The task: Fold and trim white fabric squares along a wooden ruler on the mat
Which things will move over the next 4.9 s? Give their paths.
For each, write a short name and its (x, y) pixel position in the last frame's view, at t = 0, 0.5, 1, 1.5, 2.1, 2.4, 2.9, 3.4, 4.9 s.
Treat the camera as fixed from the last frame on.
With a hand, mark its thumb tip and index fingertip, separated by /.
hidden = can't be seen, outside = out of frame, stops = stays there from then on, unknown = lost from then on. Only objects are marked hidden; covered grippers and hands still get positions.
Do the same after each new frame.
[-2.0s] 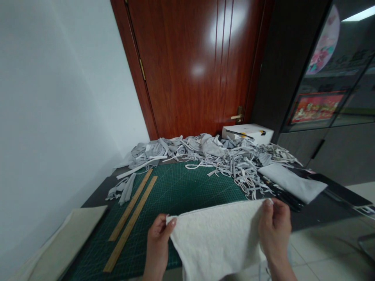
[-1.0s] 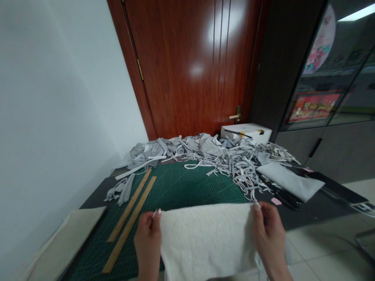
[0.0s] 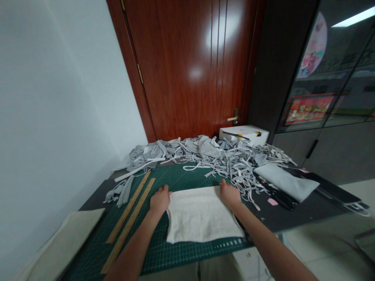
left hand: (169, 192)/(167, 191) (169, 217)/(166, 225) (165, 243)/(169, 244) (161, 244)/(168, 237) (160, 246)/(168, 245) (163, 247)/(168, 238) (158, 243)/(166, 243) (169, 230)/(163, 239) (172, 219)/(170, 220)

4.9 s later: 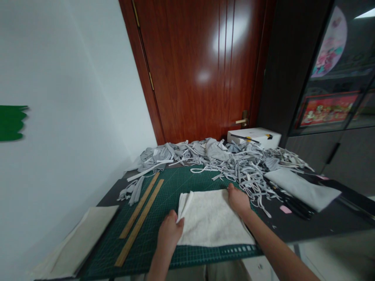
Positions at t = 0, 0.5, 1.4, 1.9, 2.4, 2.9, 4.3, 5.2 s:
white fabric square: (211, 219) (211, 220) (208, 222) (209, 223) (209, 222) (207, 222) (206, 220) (202, 219)
left hand: (180, 219)/(178, 220) (172, 225)/(172, 221) (181, 204)/(177, 205) (181, 202)/(178, 200) (179, 197)/(180, 197) (179, 196)/(179, 197) (176, 197)/(180, 197) (230, 208)/(228, 196)

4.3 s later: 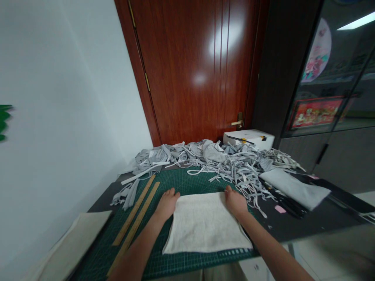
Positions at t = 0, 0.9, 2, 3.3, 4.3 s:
left hand: (173, 200)/(178, 200) (228, 210)/(225, 198) (230, 205)/(230, 193) (233, 205)/(231, 193) (208, 198)/(207, 191)
right hand: (228, 191)/(228, 193) (227, 191)/(227, 193) (239, 202)/(240, 201) (254, 243)/(247, 245) (213, 199)/(215, 192)

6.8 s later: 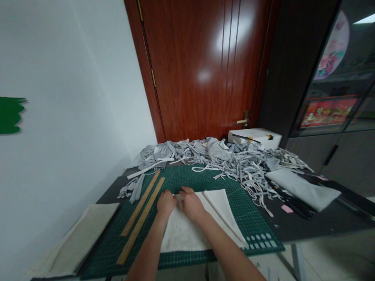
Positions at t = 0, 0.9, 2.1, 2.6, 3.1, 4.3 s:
left hand: (172, 196)/(171, 196) (171, 204)/(171, 205) (172, 193)/(173, 189) (169, 210)/(167, 209) (167, 222)/(167, 224) (166, 224)/(166, 220)
right hand: (184, 201)/(180, 194) (174, 205)/(172, 205) (174, 204)/(170, 201) (170, 206)/(170, 199) (170, 206)/(170, 198) (171, 208)/(170, 202)

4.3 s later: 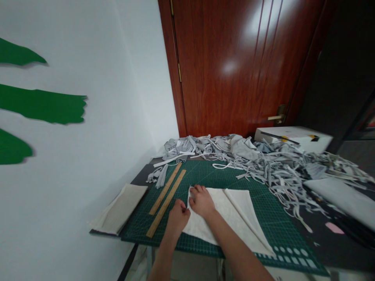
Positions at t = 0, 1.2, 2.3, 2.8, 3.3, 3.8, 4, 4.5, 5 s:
left hand: (187, 211)/(187, 207) (188, 202)/(188, 195) (184, 206)/(187, 199) (183, 207)/(184, 204) (183, 217)/(182, 223) (187, 215)/(185, 214) (185, 216)/(184, 211) (186, 219)/(185, 222) (182, 221)/(183, 217)

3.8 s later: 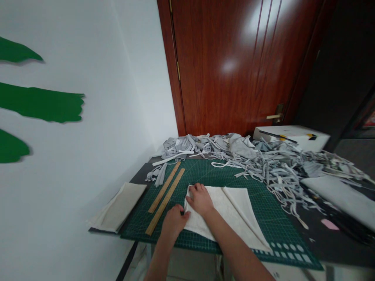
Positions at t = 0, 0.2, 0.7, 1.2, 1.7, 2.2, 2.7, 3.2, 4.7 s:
left hand: (186, 213)/(184, 212) (184, 214)/(183, 209) (184, 217)/(183, 220) (181, 219)/(181, 215) (163, 224)/(169, 215) (201, 209)/(202, 194) (204, 214)/(198, 196) (209, 220)/(200, 204) (208, 221)/(201, 210)
right hand: (188, 197)/(189, 190) (187, 197)/(190, 190) (187, 197)/(190, 190) (187, 197)/(190, 191) (187, 197)/(189, 190) (188, 195)/(188, 191) (193, 195)/(188, 190) (191, 197)/(183, 195) (183, 226)/(187, 219)

